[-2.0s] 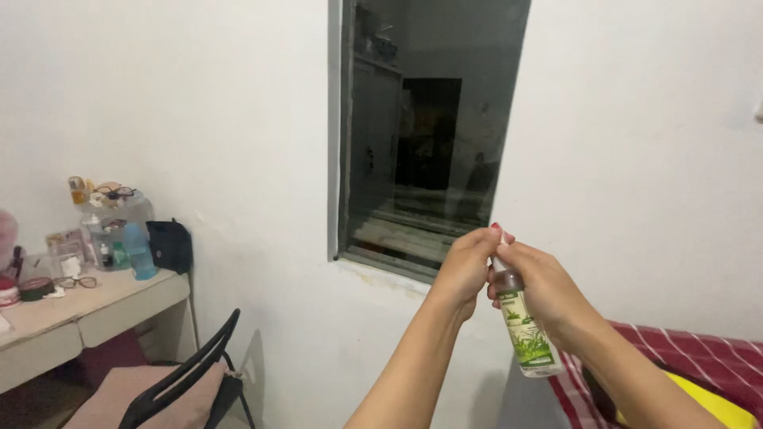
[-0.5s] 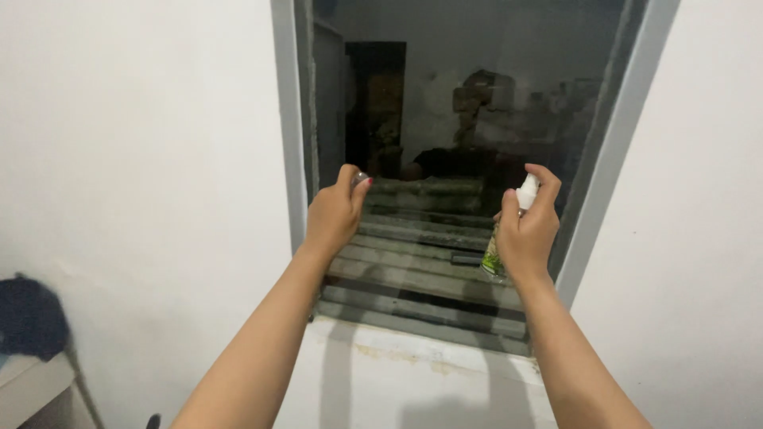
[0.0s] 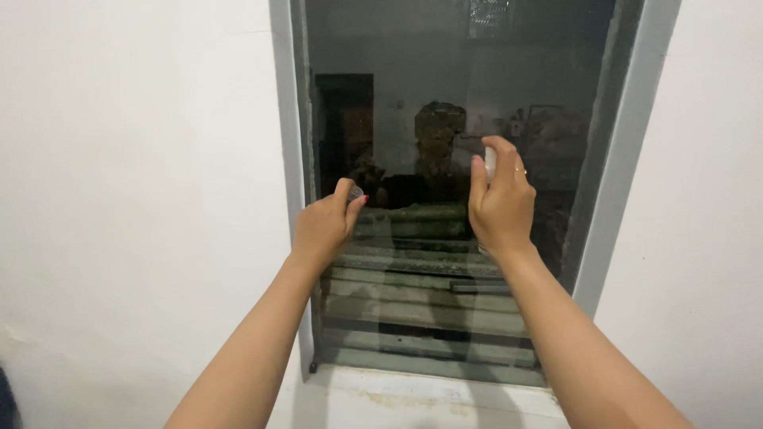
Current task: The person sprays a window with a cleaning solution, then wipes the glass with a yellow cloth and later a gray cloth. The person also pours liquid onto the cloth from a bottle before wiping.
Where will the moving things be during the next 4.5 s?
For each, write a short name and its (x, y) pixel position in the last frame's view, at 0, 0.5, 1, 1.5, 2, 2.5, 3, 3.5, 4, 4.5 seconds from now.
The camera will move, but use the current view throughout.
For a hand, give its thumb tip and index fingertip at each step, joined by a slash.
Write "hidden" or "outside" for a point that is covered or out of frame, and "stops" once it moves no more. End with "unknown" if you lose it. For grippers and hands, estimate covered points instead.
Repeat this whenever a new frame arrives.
small spray bottle with green label: (488, 197) (478, 107) (422, 162) (458, 81) (473, 205) (533, 339) (471, 274) (424, 270) (510, 325) outside
small clear spray cap: (355, 193) (338, 158) (332, 163) (332, 154) (358, 152) (375, 232) (392, 213) (351, 211) (509, 242) outside
left hand: (363, 199)/(348, 191) (344, 160)/(332, 157) (339, 166)/(330, 162) (339, 155)/(330, 151) (363, 151)/(357, 152) (381, 234)/(377, 238) (400, 207)/(400, 218) (355, 208)/(350, 215) (364, 251)/(367, 264) outside
right hand: (476, 160)/(485, 142) (463, 89)/(472, 70) (408, 159)/(417, 146) (446, 81)/(457, 68) (463, 202)/(472, 189) (532, 296)/(552, 287) (456, 222)/(468, 216) (415, 267)/(425, 259) (499, 265)/(513, 256) outside

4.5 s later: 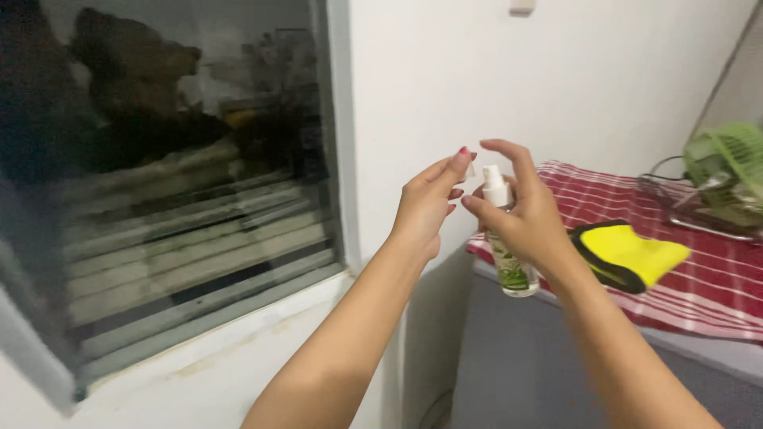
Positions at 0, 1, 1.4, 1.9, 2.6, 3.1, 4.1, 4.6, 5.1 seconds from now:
small spray bottle with green label: (509, 244) outside outside hidden hidden hidden hidden hidden hidden
small clear spray cap: (469, 170) (699, 163) outside hidden hidden hidden hidden hidden hidden
left hand: (467, 150)/(471, 156) outside outside/(750, 156) (494, 208)/(485, 202) unknown
right hand: (464, 202)/(481, 139) (755, 192)/outside (736, 185)/outside (553, 222)/(578, 176) outside unknown

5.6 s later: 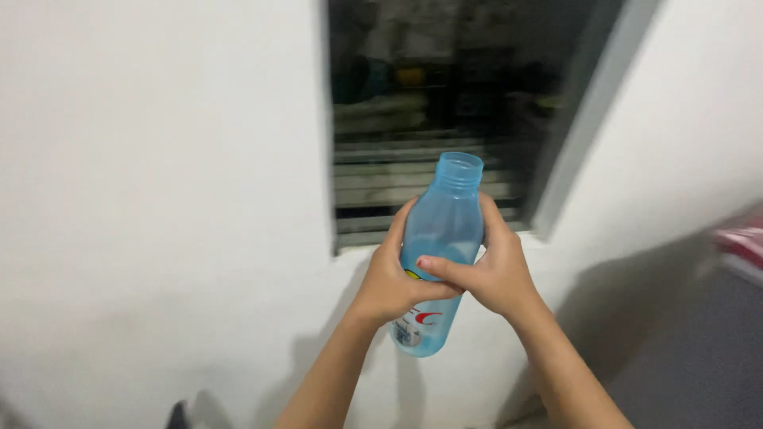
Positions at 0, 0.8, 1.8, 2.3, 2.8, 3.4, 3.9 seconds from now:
blue plastic water bottle: (439, 253) outside outside outside outside outside outside
left hand: (466, 288)/(428, 194) outside outside outside outside outside outside
right hand: (414, 266)/(446, 196) outside outside outside outside outside outside

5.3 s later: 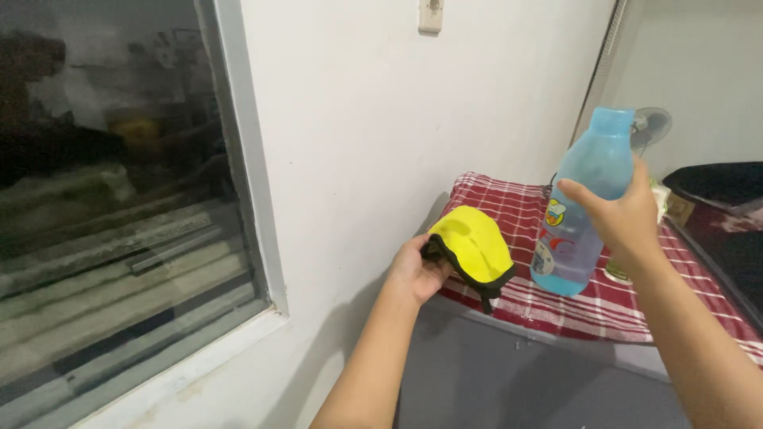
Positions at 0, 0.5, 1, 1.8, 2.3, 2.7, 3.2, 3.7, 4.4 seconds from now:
yellow cloth with dark trim: (473, 248) (415, 264) (223, 304) outside (39, 291) (125, 156) (167, 140) (185, 153) (109, 110)
left hand: (427, 236)/(439, 234) (368, 246)/(372, 253) (109, 316)/(139, 312) outside outside outside outside outside outside
right hand: (569, 188)/(618, 154) (443, 236)/(442, 238) (253, 270)/(256, 268) outside (76, 267)/(89, 265) (118, 194)/(107, 150) (144, 161)/(159, 135) (169, 169)/(176, 137) (94, 130)/(89, 92)

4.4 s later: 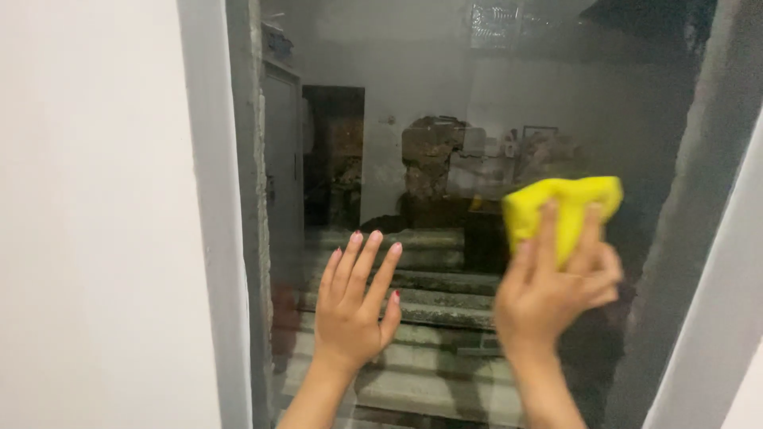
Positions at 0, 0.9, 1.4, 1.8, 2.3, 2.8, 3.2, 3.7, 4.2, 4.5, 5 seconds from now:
yellow cloth with dark trim: (561, 218) (635, 262) (622, 291) (568, 283) (625, 307) (569, 313) (580, 277) (593, 296) (576, 308) (434, 323) (423, 282)
left hand: (394, 290)/(396, 246) (391, 293)/(396, 246) (395, 288)/(397, 244) (386, 295)/(386, 251) (344, 291)/(321, 243) (352, 300)/(331, 249) (351, 303)/(333, 250) (348, 302)/(332, 248) (350, 305)/(334, 250) (350, 307)/(334, 252) (344, 303)/(329, 247)
right hand: (531, 235)/(555, 197) (604, 271)/(628, 235) (593, 299)/(615, 263) (549, 296)/(542, 263) (588, 315)/(602, 275) (537, 323)/(529, 292) (520, 289)/(544, 254) (545, 305)/(566, 270) (530, 327)/(544, 288) (412, 356)/(400, 323) (398, 316)/(388, 280)

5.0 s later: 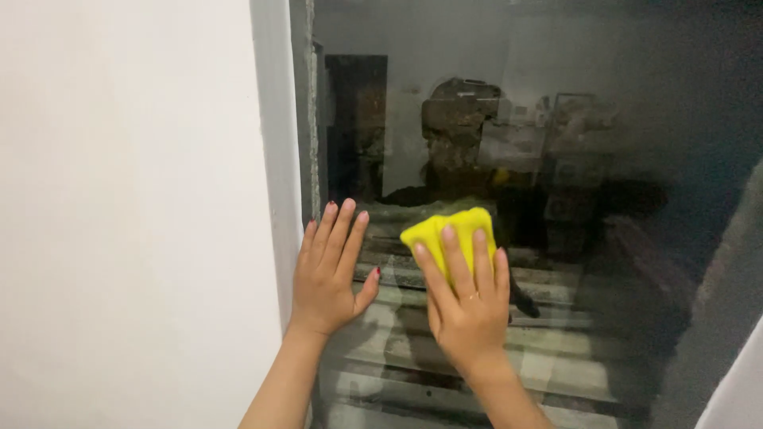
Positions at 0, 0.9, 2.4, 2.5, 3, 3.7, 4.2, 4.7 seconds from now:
yellow cloth with dark trim: (453, 247) (639, 249) (643, 311) (672, 306) (631, 303) (645, 316) (595, 314) (577, 307)
left hand: (377, 267)/(363, 213) (375, 270)/(361, 217) (373, 268)/(360, 216) (373, 266)/(361, 216) (376, 266)/(362, 216) (371, 268)/(360, 221) (368, 293)/(345, 248) (373, 295)/(351, 247)
right hand: (429, 279)/(419, 244) (590, 266)/(608, 229) (598, 327)/(608, 294) (625, 321)/(634, 285) (583, 319)/(591, 284) (600, 335)/(608, 300) (550, 336)/(558, 301) (527, 326)/(531, 290)

